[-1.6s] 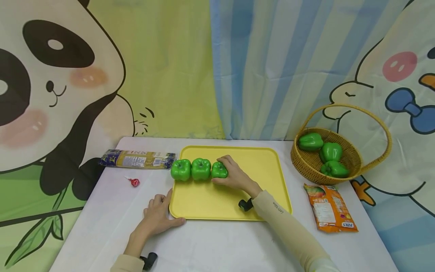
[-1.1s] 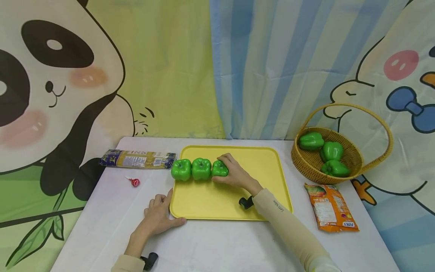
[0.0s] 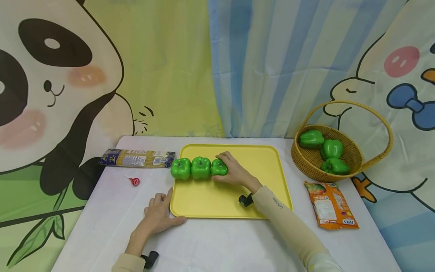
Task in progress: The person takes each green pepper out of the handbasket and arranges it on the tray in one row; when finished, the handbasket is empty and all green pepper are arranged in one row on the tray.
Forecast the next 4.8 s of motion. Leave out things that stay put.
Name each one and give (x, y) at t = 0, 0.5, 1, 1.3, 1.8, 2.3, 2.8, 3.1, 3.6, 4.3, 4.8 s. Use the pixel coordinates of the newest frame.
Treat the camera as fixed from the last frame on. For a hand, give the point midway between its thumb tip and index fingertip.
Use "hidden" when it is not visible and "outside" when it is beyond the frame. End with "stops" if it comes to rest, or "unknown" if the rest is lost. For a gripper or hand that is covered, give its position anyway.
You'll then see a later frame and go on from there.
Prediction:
right hand: (212, 168) (215, 167) (230, 159) (246, 152) (276, 145) (307, 146) (323, 148) (328, 151) (329, 157) (328, 161) (329, 161)

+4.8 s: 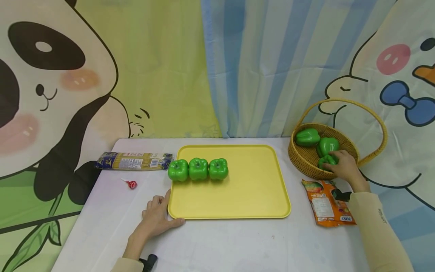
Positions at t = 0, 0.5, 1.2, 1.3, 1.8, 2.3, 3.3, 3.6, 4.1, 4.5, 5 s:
green bell pepper: (329, 162) (329, 161) (330, 156) (330, 154) (325, 147) (310, 145) (264, 163) (257, 166) (254, 167) (247, 169) (240, 169)
right hand: (326, 159) (328, 157) (331, 151) (332, 149) (327, 143) (312, 141) (264, 156) (257, 161) (253, 165) (245, 166) (238, 167)

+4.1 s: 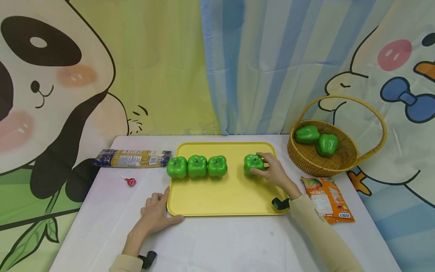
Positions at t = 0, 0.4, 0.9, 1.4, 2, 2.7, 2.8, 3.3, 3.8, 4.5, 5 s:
green bell pepper: (254, 165) (246, 166) (239, 167) stops
right hand: (252, 162) (244, 164) (237, 164) (236, 164) (236, 164) (239, 164) (241, 163) (259, 156) (286, 141) (320, 129) (329, 127)

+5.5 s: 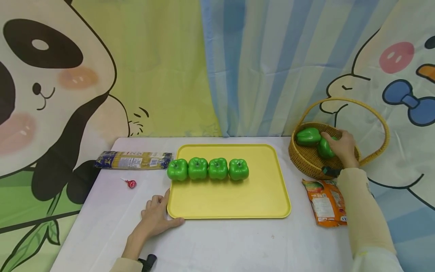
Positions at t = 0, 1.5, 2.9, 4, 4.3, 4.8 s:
green bell pepper: (328, 147) (328, 147) (325, 151) (313, 143) (301, 148) (283, 158)
right hand: (333, 131) (332, 143) (330, 148) (314, 141) (301, 146) (283, 157)

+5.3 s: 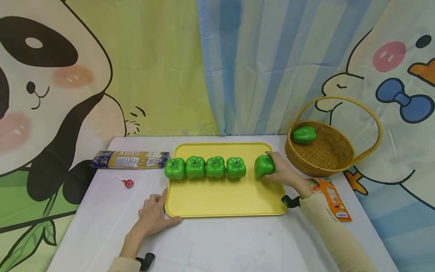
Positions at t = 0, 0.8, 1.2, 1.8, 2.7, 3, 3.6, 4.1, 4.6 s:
green bell pepper: (264, 166) (256, 169) stops
right hand: (264, 165) (254, 167) stops

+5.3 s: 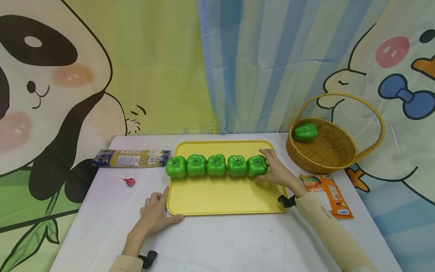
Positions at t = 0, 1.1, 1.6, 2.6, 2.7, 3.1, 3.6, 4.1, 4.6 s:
right hand: (257, 165) (303, 129) (314, 117) (315, 121) (314, 122) (310, 126) stops

